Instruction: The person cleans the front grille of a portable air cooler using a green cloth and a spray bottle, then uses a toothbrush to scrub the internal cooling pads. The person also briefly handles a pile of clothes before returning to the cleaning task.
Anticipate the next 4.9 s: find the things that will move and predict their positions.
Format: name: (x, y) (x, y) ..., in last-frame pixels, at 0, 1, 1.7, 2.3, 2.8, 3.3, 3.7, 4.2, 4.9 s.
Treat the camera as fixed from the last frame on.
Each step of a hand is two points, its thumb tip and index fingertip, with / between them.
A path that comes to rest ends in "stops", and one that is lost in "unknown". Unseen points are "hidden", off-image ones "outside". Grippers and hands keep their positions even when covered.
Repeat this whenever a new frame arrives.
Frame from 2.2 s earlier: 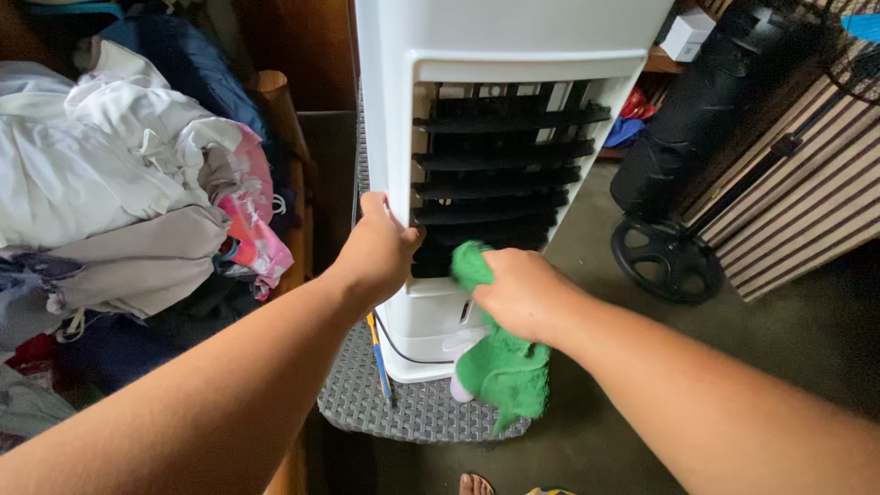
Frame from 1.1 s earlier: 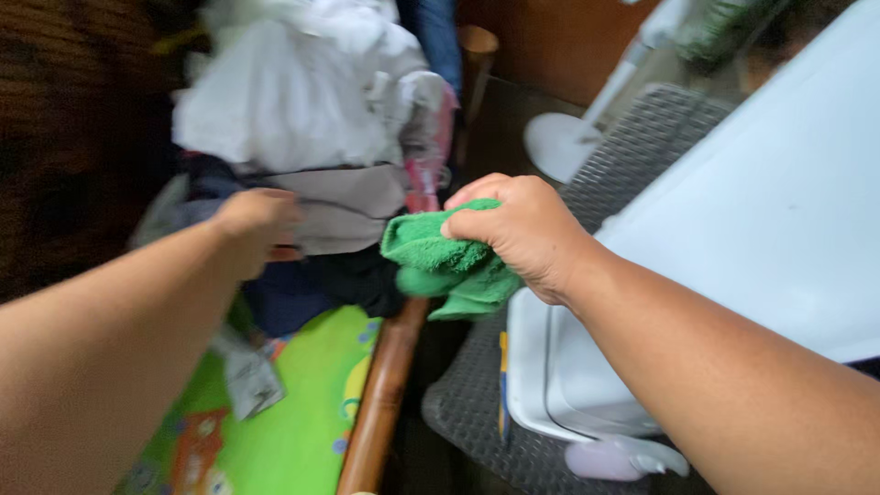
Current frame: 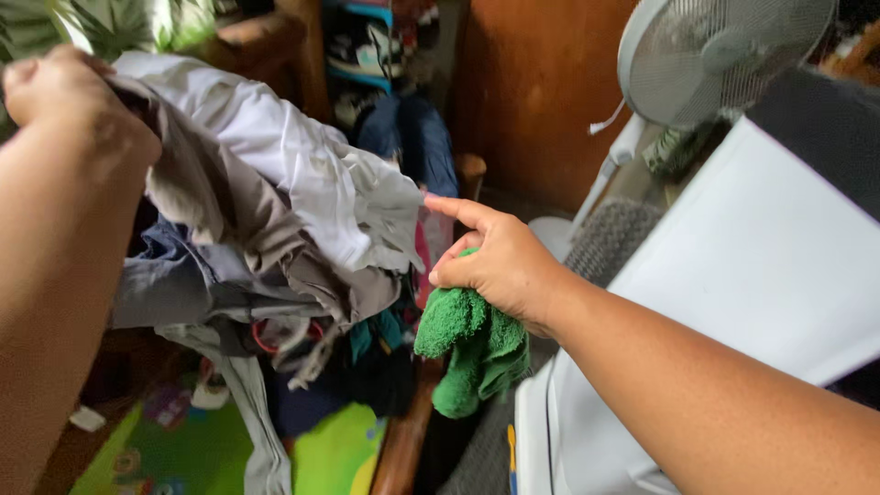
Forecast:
green cloth: (470, 344) (436, 341) (438, 338) (438, 340) (396, 302) (393, 289) (371, 299) (336, 261) (423, 302)
mauve-grey garment: (247, 220) (245, 381) (245, 381) (212, 279) (177, 173) outside (187, 291) (273, 101) outside
white shirt: (296, 158) (274, 312) (281, 335) (257, 375) (243, 366) (154, 365) (351, 446) stops
left hand: (79, 46)/(47, 48) (262, 304)/(234, 242) (278, 293)/(256, 269) (276, 291)/(269, 294) (179, 160)/(171, 170) outside (257, 135)/(252, 94) (307, 271)/(250, 228) outside
right hand: (436, 281)/(425, 206) (412, 301)/(403, 267) (412, 299)/(404, 277) (413, 301)/(406, 279) (363, 254)/(352, 222) (337, 222)/(324, 173) (303, 185)/(314, 205) (359, 72)/(331, 161) (424, 160)/(388, 207)

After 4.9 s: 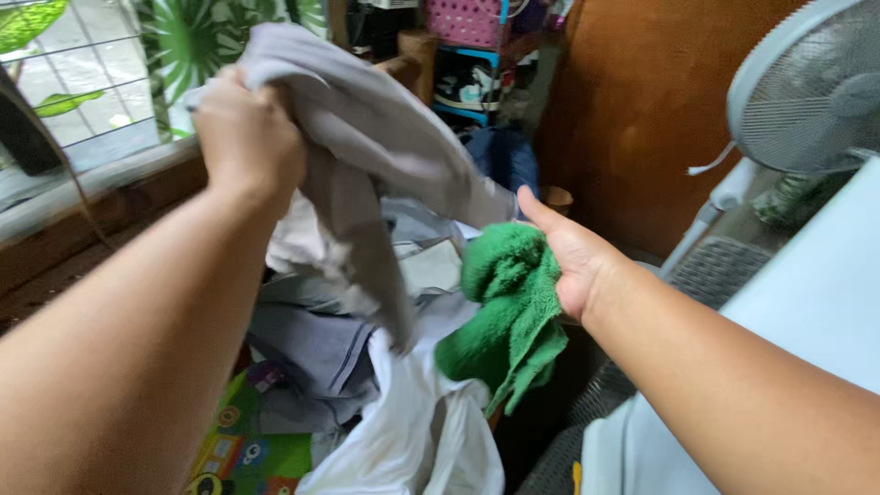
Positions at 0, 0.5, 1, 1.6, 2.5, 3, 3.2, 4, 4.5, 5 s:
green cloth: (506, 309) (553, 466) outside hidden hidden hidden hidden hidden hidden hidden
mauve-grey garment: (357, 158) (577, 358) outside hidden hidden hidden hidden hidden hidden hidden
left hand: (270, 85)/(277, 94) (470, 228)/(519, 234) outside unknown
right hand: (523, 195)/(489, 229) (576, 307)/(506, 320) outside unknown

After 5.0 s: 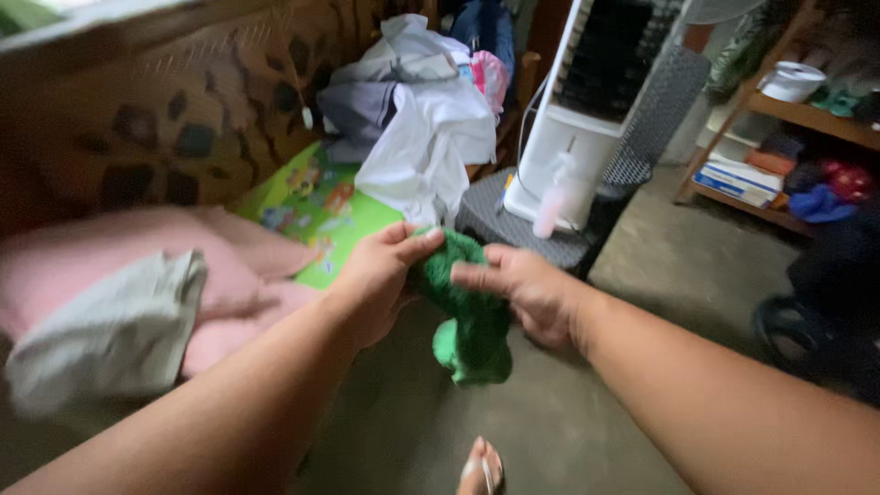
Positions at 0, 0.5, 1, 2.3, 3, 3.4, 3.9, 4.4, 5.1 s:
green cloth: (467, 302) (512, 149) (593, 91) (620, 70) (584, 64) (662, 88) (585, 71) (644, 91) (656, 99)
left hand: (437, 237)/(438, 244) (483, 130)/(480, 137) (527, 75)/(526, 62) (572, 45)/(574, 24) (576, 49)/(579, 26) (577, 46)/(578, 20) (577, 47)/(577, 23) (577, 47)/(579, 22) (578, 42)/(579, 15)
right hand: (459, 271)/(451, 274) (529, 106)/(508, 114) (595, 58)/(597, 68) (618, 67)/(630, 73) (586, 64)/(596, 66) (654, 82)/(669, 88) (584, 75)/(597, 79) (635, 85)/(651, 90) (643, 101)/(663, 106)

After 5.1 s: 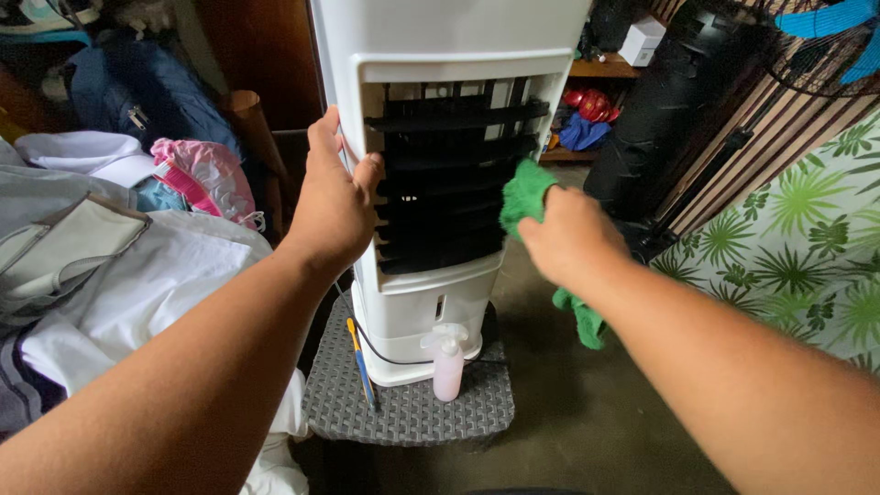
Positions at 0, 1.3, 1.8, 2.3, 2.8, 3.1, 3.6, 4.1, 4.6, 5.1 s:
green cloth: (533, 213) (504, 228) (410, 238) (517, 228) (461, 252) (514, 234) (424, 240) (463, 251) (444, 247) (491, 242)
left hand: (371, 164)/(341, 108) (370, 172)/(340, 120) (375, 229)/(334, 169) (363, 219)/(339, 177) (363, 218)/(341, 181) (359, 218)/(338, 183) (354, 229)/(333, 189) (355, 213)/(336, 184) stops
right hand: (522, 226)/(544, 218) (502, 237)/(516, 232) (429, 264)/(442, 256) (517, 241)/(530, 230) (469, 260)/(481, 253) (512, 248)/(524, 235) (433, 263)/(443, 252) (470, 266)/(484, 257) (450, 261)/(461, 253) (491, 255)/(505, 246)

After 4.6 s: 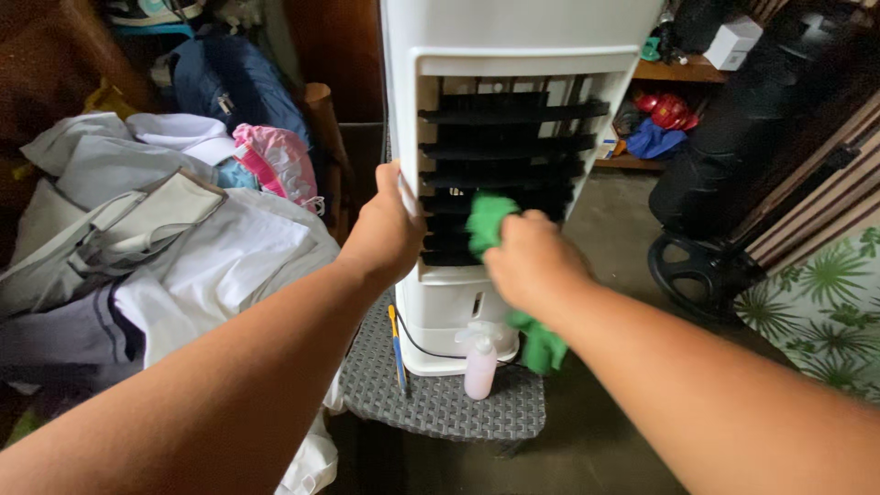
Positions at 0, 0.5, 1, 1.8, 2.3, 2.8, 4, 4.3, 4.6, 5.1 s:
green cloth: (495, 241) (543, 240) (551, 281) (561, 250) (470, 260) (547, 308) (447, 298) (554, 273) (557, 322) (492, 336)
left hand: (413, 200)/(399, 169) (410, 200)/(398, 169) (421, 220)/(396, 159) (415, 225)/(388, 165) (411, 228)/(382, 168) (402, 270)/(393, 230) (388, 297)/(414, 266) (404, 296)/(398, 246) (410, 298)/(405, 245) (408, 307)/(404, 261)
right hand: (500, 255)/(511, 249) (542, 253)/(558, 246) (543, 272)/(552, 258) (556, 261)/(576, 250) (479, 287)/(489, 277) (544, 292)/(561, 281) (463, 305)/(471, 294) (553, 285)/(570, 277) (550, 301)/(559, 294) (468, 297)/(483, 279)

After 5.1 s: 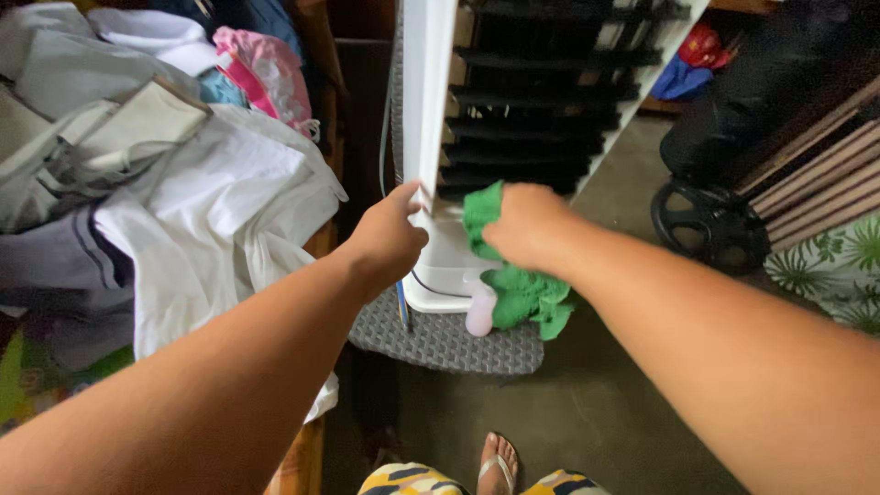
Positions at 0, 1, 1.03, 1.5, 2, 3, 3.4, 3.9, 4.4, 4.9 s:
green cloth: (512, 275) (511, 294) (508, 293) (487, 310) (510, 339) stops
pale pink spray bottle: (480, 309) (413, 286) (412, 284) (399, 301) (428, 316) (669, 269) (696, 290) (680, 258) (809, 292) (820, 205)
left hand: (423, 240)/(419, 188) (438, 313)/(387, 294) (438, 310)/(386, 294) (412, 302)/(385, 296) (440, 270)/(429, 260) (451, 191)/(463, 191) (456, 200)/(465, 201) (477, 217)/(485, 218) (465, 216)/(474, 222) (465, 231)/(473, 235)
right hand: (487, 233)/(503, 214) (529, 332)/(520, 267) (530, 332)/(518, 267) (513, 294)/(485, 276) (423, 260)/(396, 236) (526, 171)/(517, 154) (599, 182)/(592, 173) (529, 155)/(526, 139) (656, 192)/(653, 178) (706, 118)/(708, 105)

